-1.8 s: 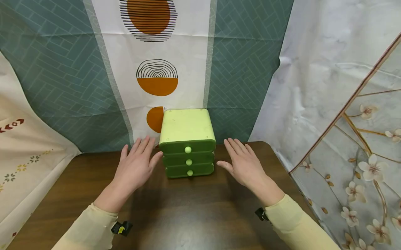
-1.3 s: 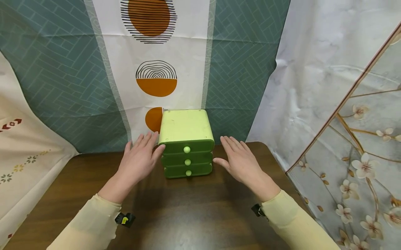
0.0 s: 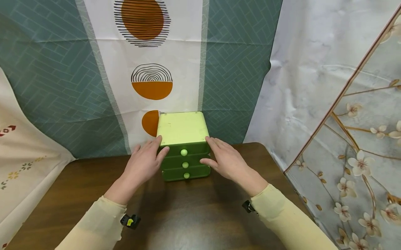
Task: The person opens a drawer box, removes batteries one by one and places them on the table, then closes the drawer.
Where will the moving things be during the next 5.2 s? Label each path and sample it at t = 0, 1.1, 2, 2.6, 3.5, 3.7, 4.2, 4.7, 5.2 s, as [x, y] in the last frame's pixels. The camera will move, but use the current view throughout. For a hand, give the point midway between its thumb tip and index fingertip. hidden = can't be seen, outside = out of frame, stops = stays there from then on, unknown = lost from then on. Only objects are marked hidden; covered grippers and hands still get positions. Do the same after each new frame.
light green drawer box: [184, 143] [183, 143] [176, 145] stops
dark green drawer with round knob: [184, 149] [184, 149] [176, 151] [174, 152] stops
left hand: [163, 142] [162, 140] [154, 142] [152, 143] [152, 139] [153, 138] [158, 122] stops

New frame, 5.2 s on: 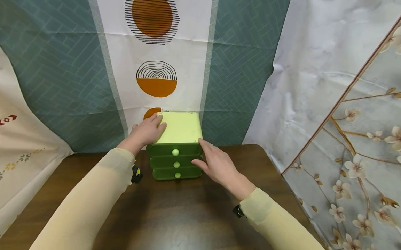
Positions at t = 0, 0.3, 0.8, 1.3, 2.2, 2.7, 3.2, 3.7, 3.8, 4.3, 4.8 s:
right hand: [194, 151] [194, 151] [194, 150] [193, 151] [178, 170] [174, 165] [172, 160] stops

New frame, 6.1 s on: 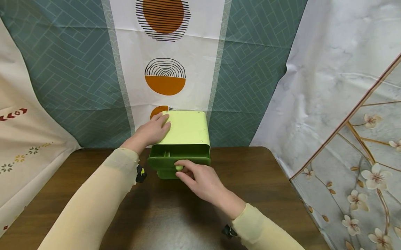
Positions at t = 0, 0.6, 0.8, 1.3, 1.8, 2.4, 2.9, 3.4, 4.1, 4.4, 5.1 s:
right hand: [173, 171] [173, 175] [173, 176] [173, 179] [174, 181] [174, 183] [174, 184] [174, 185] [175, 185] [174, 185] [181, 184]

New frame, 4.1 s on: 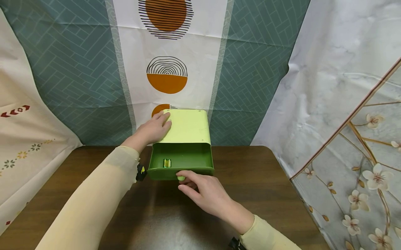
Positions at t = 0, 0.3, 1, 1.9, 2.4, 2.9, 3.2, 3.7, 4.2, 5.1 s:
right hand: [176, 183] [175, 183] [182, 182] [176, 184] [175, 186] [176, 190] [175, 191] [176, 191] [176, 192] [181, 182]

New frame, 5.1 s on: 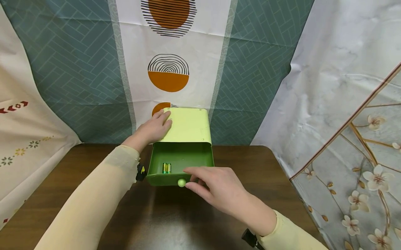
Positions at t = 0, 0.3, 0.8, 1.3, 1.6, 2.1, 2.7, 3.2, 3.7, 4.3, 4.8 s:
green and gold battery: [169, 168] [169, 168] [169, 168] [169, 168] [169, 168] [169, 168] [168, 168] [168, 167] [169, 167] [169, 163] [178, 159]
right hand: [183, 182] [185, 174] [180, 161] [176, 161] [173, 163] [168, 168] [168, 170] [167, 169] [167, 169] [169, 166] [176, 161]

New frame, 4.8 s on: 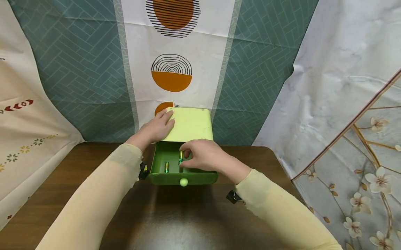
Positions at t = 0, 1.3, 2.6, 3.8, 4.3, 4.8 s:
green and gold battery: [180, 158] [220, 154] [238, 163] [236, 167] [234, 167] [232, 166]
right hand: [178, 161] [218, 156] [236, 164] [234, 168] [233, 168] [231, 167]

